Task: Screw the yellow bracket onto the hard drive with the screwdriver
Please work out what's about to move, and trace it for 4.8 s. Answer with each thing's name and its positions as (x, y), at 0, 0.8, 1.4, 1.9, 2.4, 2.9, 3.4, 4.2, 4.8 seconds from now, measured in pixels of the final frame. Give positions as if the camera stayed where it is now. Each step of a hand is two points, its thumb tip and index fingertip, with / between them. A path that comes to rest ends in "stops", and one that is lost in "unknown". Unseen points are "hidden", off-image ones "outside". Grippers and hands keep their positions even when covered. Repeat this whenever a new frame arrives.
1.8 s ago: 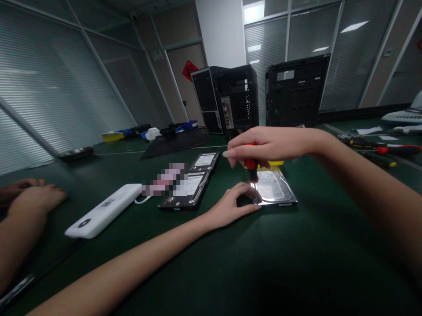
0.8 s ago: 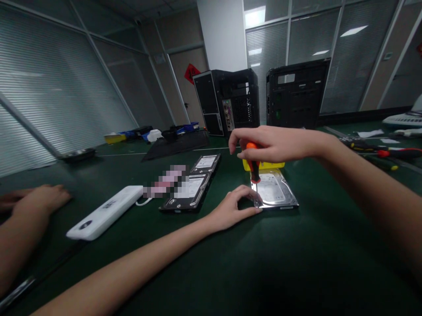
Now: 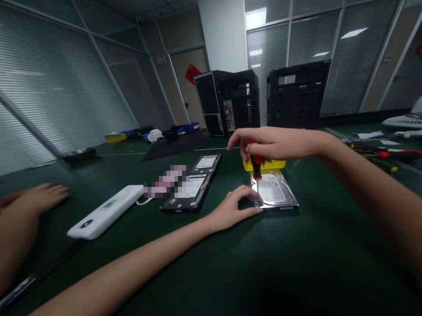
right hand: (247, 153)/(230, 152) (240, 160)/(234, 163) (248, 163)/(232, 157) (241, 169)/(237, 170) (243, 160)/(245, 169) (238, 161)/(244, 166) (240, 162)/(243, 163) (245, 168)/(237, 164) (254, 167)/(255, 164)

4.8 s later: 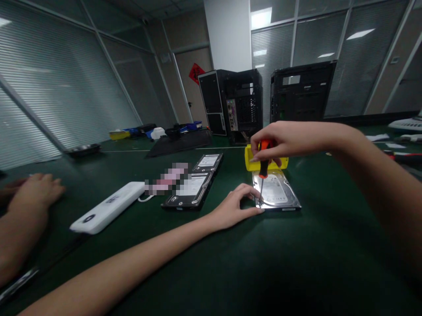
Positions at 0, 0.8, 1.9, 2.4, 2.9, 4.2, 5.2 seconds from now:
right hand: (257, 165)/(258, 163) (245, 158)/(255, 162) (241, 160)/(251, 164) (246, 156)/(240, 156) (242, 160)/(250, 167) (246, 155)/(251, 157) (239, 158)/(247, 159)

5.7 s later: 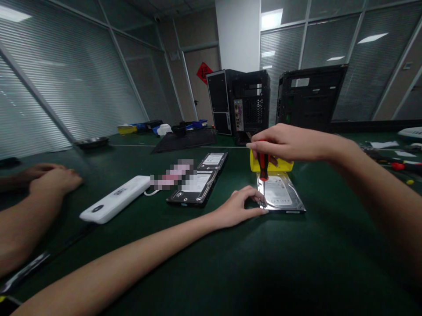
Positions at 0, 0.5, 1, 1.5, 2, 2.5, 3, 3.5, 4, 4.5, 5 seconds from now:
right hand: (252, 152)/(259, 162) (250, 151)/(253, 160) (250, 148)/(248, 156) (250, 163)/(254, 167) (251, 153)/(252, 159) (251, 148)/(248, 163) (250, 145)/(252, 161) (250, 152)/(255, 163) (248, 151)/(253, 162) (250, 154)/(255, 165) (252, 147)/(249, 165)

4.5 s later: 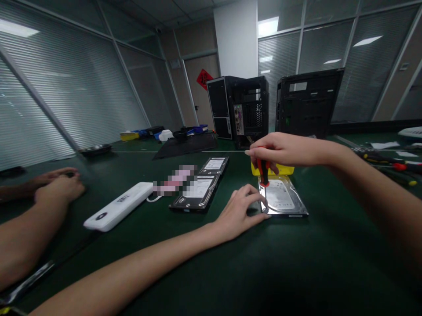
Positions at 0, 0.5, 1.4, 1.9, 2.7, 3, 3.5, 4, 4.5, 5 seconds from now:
right hand: (251, 161)/(257, 171) (253, 155)/(251, 172) (245, 163)/(242, 167) (250, 161)/(253, 165) (252, 160)/(254, 165) (251, 159)/(254, 164) (250, 163)/(253, 165) (254, 166)/(252, 165) (257, 159)/(252, 167) (258, 160)/(261, 169)

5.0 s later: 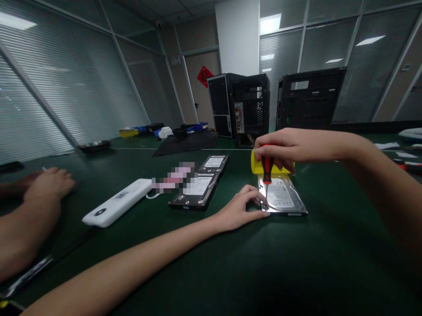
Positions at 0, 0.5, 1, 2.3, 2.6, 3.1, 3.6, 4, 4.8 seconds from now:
right hand: (259, 156)/(262, 166) (254, 158)/(253, 167) (255, 157)/(265, 165) (256, 159)/(260, 165) (258, 154)/(257, 163) (253, 158)/(256, 160) (258, 157)/(254, 165) (250, 159)/(248, 165) (251, 159)/(248, 162)

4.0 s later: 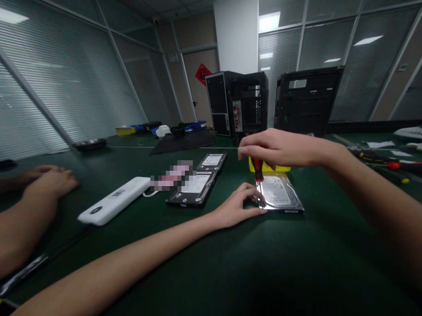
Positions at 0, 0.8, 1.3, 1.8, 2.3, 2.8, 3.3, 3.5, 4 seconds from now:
right hand: (244, 156)/(243, 163) (246, 157)/(243, 160) (253, 159)/(254, 164) (250, 162)/(254, 166) (254, 162)/(256, 167) (251, 163)/(258, 164) (250, 157)/(256, 161) (249, 157)/(259, 163) (249, 156)/(260, 162)

